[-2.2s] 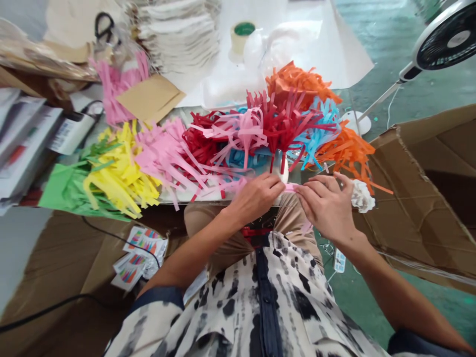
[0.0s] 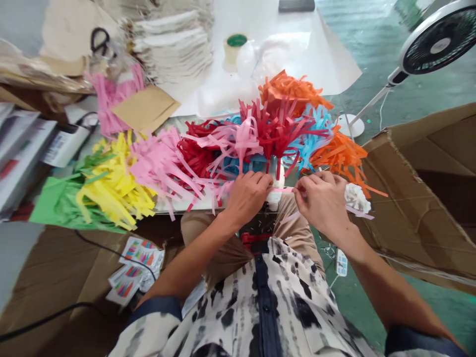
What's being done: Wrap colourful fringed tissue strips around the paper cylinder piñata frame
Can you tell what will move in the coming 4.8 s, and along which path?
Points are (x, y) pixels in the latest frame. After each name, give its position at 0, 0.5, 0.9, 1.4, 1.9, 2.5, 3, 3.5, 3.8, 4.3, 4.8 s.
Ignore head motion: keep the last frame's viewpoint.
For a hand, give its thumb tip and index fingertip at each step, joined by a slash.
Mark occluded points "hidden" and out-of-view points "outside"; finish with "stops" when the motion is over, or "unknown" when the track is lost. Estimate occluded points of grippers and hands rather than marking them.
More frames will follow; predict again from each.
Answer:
pink fringed tissue strip: (284, 190) (291, 191) (281, 205) (279, 211) (263, 230) (248, 230) (265, 224) (246, 221) (221, 220) (207, 217) (202, 213)
left hand: (271, 186)/(269, 186) (269, 195)/(279, 190) (273, 214)/(280, 207) (273, 215)/(277, 211) (275, 233)/(271, 231) (261, 208)/(257, 208) (296, 209)/(288, 200) (274, 198)/(276, 196) (244, 203)/(250, 196) (225, 193)/(236, 190) (207, 177)/(215, 177)
right hand: (297, 188)/(299, 192) (306, 190)/(299, 189) (286, 212)/(285, 210) (286, 214)/(283, 215) (281, 218)/(274, 218) (261, 193)/(258, 200) (337, 200)/(338, 188) (329, 197)/(334, 184) (238, 101)/(239, 104) (225, 110)/(227, 109) (204, 96)/(209, 95)

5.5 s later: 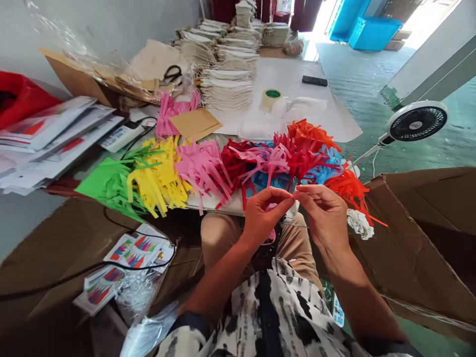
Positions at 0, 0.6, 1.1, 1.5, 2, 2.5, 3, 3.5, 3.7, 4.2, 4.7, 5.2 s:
pink fringed tissue strip: (275, 212) (280, 214) (281, 213) (281, 227) (284, 229) (279, 219) (265, 140) (266, 156) stops
stack of yellow fringed tissue: (158, 177) (158, 177) (158, 177) (158, 177) (158, 177) (158, 177) (158, 177) (158, 177) (158, 177) (154, 179) (146, 177) (145, 178)
left hand: (297, 199)/(292, 200) (304, 208)/(302, 208) (305, 211)/(294, 192) (306, 209)/(295, 199) (296, 214)/(294, 228) (285, 217)/(283, 232) (209, 180)/(214, 181) (169, 183)/(173, 185) (154, 186)/(142, 184) (105, 168)/(98, 163) (96, 185)/(83, 186) (73, 187)/(76, 186)
right hand: (296, 194)/(298, 189) (304, 202)/(307, 202) (305, 199)/(305, 198) (307, 204)/(303, 198) (309, 201)/(304, 201) (293, 193)/(288, 195) (267, 177)/(253, 165) (247, 187)/(241, 185) (194, 186)/(197, 189) (167, 181)/(171, 187) (144, 153)/(151, 153) (168, 183)/(170, 190)

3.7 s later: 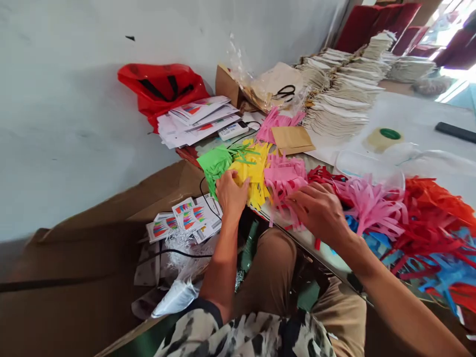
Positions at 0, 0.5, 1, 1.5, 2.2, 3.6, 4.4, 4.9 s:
left hand: (245, 179)/(239, 173) (230, 154)/(225, 147) (217, 163)/(210, 160) (206, 159)/(204, 158) (226, 159)/(230, 155) (234, 164)/(234, 166) (245, 166)/(238, 165) (248, 167)/(240, 167)
right hand: (288, 200)/(286, 203) (255, 179)/(254, 185) (255, 152)/(258, 153) (255, 181)/(253, 188) (260, 148)/(261, 149) (278, 162)/(274, 150) outside (350, 237)/(349, 229)

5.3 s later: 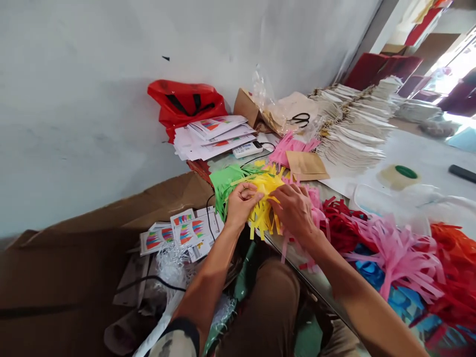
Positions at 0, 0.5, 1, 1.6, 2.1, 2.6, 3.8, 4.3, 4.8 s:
yellow fringed tissue sheet: hidden (266, 187) (273, 185) (292, 180) outside outside outside outside outside
left hand: (267, 193)/(255, 190) (259, 190)/(253, 190) (257, 196)/(262, 202) (261, 192)/(265, 193) (268, 197)/(269, 192) (303, 211)/(294, 219) outside (398, 316)/(406, 295) outside
right hand: (270, 199)/(271, 198) (275, 197)/(272, 197) (283, 182)/(281, 183) (313, 177)/(312, 175) outside outside outside outside outside

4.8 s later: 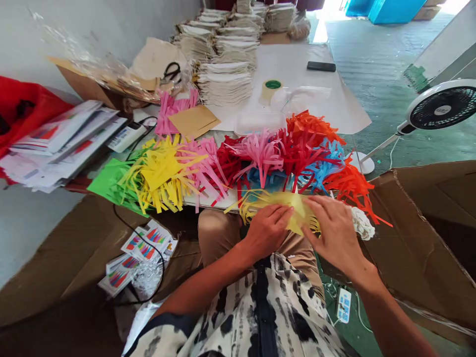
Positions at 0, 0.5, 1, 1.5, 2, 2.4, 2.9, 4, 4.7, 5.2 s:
left hand: (287, 227)/(295, 211) (267, 213)/(275, 211) (272, 200)/(267, 203) (272, 198)/(267, 199) (294, 228)/(297, 211) (290, 225)/(296, 214) (286, 225)/(293, 218) (286, 223)/(294, 218) (275, 204)/(271, 206) (278, 202)/(278, 198)
right hand: (299, 221)/(301, 201) (308, 215)/(304, 214) (305, 207)/(309, 211) (305, 207)/(310, 212) (306, 207)/(311, 212) (312, 207)/(315, 210) (311, 229)/(303, 218) (300, 225)/(297, 216) (303, 207)/(309, 214) (302, 206)/(307, 212)

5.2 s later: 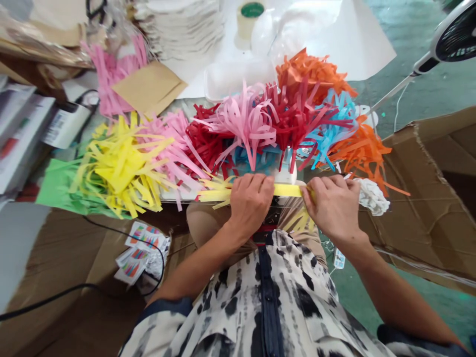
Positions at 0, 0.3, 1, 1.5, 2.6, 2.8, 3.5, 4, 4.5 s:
yellow fringed tissue sheet: (286, 190) (302, 194) (284, 195) (291, 201) (285, 196) (287, 196) (285, 197) (292, 197) (289, 196)
left hand: (273, 186)/(273, 181) (283, 198)/(292, 196) (258, 200)/(266, 200) (280, 207)/(279, 206) (268, 193)/(262, 195) (269, 193)/(270, 189) (260, 204)/(272, 203) (283, 199)/(281, 201) (279, 192)/(274, 192)
right hand: (303, 186)/(309, 192) (336, 196)/(328, 185) (307, 207)/(304, 201) (309, 208)/(304, 206) (306, 198)/(312, 201) (308, 198)/(312, 199) (307, 210)/(301, 202) (304, 202)/(301, 201) (304, 196)/(307, 199)

